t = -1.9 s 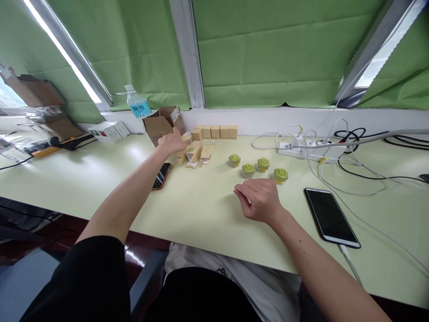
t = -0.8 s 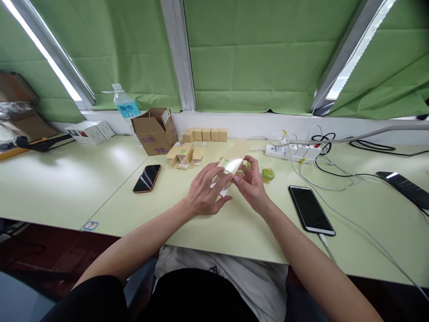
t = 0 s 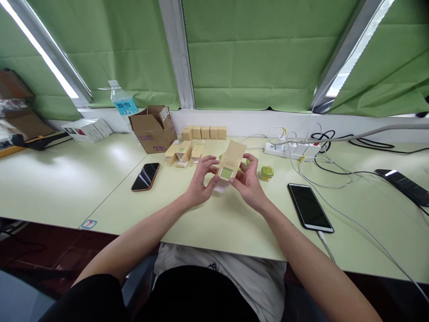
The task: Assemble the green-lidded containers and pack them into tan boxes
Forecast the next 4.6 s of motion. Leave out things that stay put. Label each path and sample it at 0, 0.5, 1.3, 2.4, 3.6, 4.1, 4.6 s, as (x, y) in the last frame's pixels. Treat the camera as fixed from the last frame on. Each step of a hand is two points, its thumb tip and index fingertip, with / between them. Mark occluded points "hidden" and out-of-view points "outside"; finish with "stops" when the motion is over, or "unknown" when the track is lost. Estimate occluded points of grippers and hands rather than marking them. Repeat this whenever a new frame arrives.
tan paper box: (231, 162) (224, 165) (225, 164) (222, 162) (223, 162) (214, 167) (220, 184)
left hand: (218, 177)/(219, 162) (218, 179)/(222, 168) (224, 188)/(223, 160) (220, 180)/(217, 167) (219, 177)/(219, 171) (218, 177)/(214, 158) (216, 189)/(221, 161)
right hand: (226, 176)/(239, 159) (226, 178)/(225, 162) (226, 174)/(227, 159) (219, 184)/(223, 165) (223, 178)/(224, 167) (225, 177)/(225, 167) (266, 177)/(266, 160)

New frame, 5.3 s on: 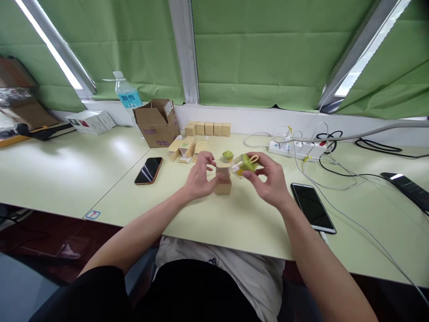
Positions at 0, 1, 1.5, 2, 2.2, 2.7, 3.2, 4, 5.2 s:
tan paper box: (223, 182) (225, 185) (224, 185) (225, 186) (225, 186) (225, 186) (224, 186) (224, 184) (198, 131)
green-lidded container: (246, 165) (226, 177) (224, 182) (226, 184) hidden hidden hidden hidden hidden
left hand: (223, 175)/(214, 163) (219, 176)/(226, 166) (221, 174)/(227, 166) (224, 177)/(219, 167) (223, 176)/(222, 169) (220, 181)/(224, 177) (223, 184)/(221, 184) (224, 189)/(227, 173) (201, 135)/(198, 122)
right hand: (241, 169)/(244, 158) (228, 183)/(223, 172) (230, 179)/(227, 184) (233, 176)/(235, 164) (230, 178)/(232, 171) (228, 180)/(231, 179) (230, 182)/(229, 184) (233, 177)/(230, 181) (234, 181)/(226, 179)

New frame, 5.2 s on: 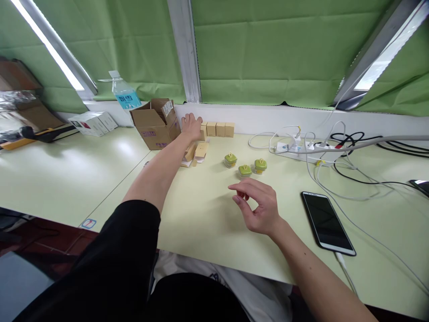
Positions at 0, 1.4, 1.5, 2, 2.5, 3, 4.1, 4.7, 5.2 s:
tan paper box: (200, 151) (231, 163) (229, 163) (234, 166) (236, 168) (233, 163) (229, 163) (229, 189) (230, 187)
left hand: (203, 136)/(200, 123) (231, 179)/(220, 156) (230, 181)/(220, 154) (228, 189)/(230, 162) (228, 197)/(234, 162) (229, 187)/(228, 166) (224, 181)/(217, 153) (219, 189)/(229, 166) (232, 195)/(224, 168)
right hand: (236, 195)/(227, 193) (231, 188)/(228, 167) (230, 192)/(226, 170) (238, 185)/(233, 168) (241, 178)/(236, 165) (238, 183)/(231, 168) (232, 187)/(225, 178) (261, 173)/(268, 153) (259, 171)/(265, 159)

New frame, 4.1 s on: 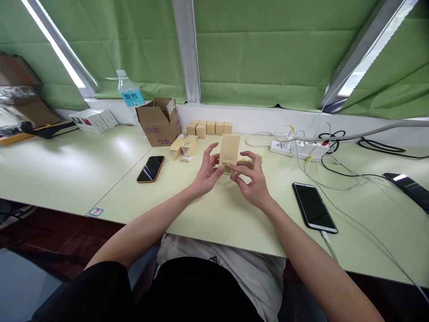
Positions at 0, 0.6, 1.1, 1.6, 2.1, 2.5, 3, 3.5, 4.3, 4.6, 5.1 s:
tan paper box: (229, 155) (229, 178) (229, 177) (230, 182) (224, 184) (225, 185) (228, 186) stops
green-lidded container: (256, 159) (256, 159) (256, 163) (259, 149) (231, 175) (231, 170) (230, 174) (231, 173) (230, 181) (230, 181) hidden
left hand: (225, 168)/(219, 145) (220, 178)/(229, 157) (231, 184)/(224, 160) (231, 176)/(219, 162) (235, 185)/(220, 167) (228, 176)/(225, 168) (222, 171)/(232, 165) (224, 174)/(235, 165) (221, 175)/(232, 162) (222, 174)/(232, 163) (227, 176)/(225, 167)
right hand: (231, 175)/(226, 167) (257, 166)/(263, 148) (255, 166)/(261, 155) (255, 155)/(261, 147) (226, 186)/(229, 165) (228, 179)/(232, 162) (232, 180)/(231, 164) (235, 179)/(231, 164) (234, 186)/(230, 179) (239, 178)/(234, 170) (234, 179)/(233, 171)

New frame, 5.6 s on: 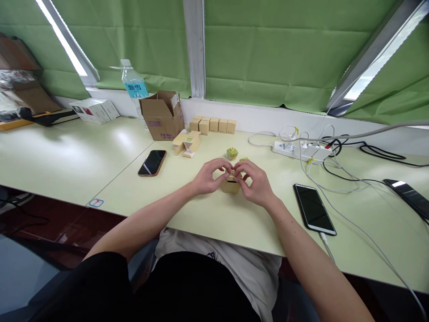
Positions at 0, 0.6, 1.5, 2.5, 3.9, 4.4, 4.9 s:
tan paper box: (231, 182) (232, 181) hidden (213, 126) stops
tan paper box: (191, 143) (191, 143) (191, 143) (191, 143) (206, 147) (247, 148) (240, 151)
right hand: (237, 178)/(236, 178) (237, 179)/(241, 189) (252, 162)/(248, 172) (247, 165)/(245, 176) (238, 171)/(237, 179) (235, 169)/(234, 152) (238, 169)/(233, 159)

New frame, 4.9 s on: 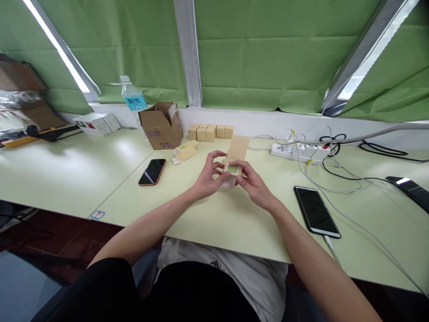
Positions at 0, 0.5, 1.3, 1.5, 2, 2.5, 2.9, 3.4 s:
tan paper box: (235, 158) (234, 160) (233, 163) (236, 162) (232, 159) (231, 159) (231, 159) (224, 163)
left hand: (231, 173)/(224, 156) (231, 172)/(225, 156) (229, 174)/(230, 164) (231, 184)/(234, 161) (230, 175)/(227, 160) (229, 174)/(226, 162) (231, 173)/(226, 165) (229, 170)/(216, 149)
right hand: (235, 175)/(230, 165) (234, 177)/(238, 159) (233, 173)/(236, 159) (235, 171)/(239, 156) (235, 174)/(235, 158) (231, 178)/(233, 159) (233, 174)/(234, 161) (227, 188)/(222, 173)

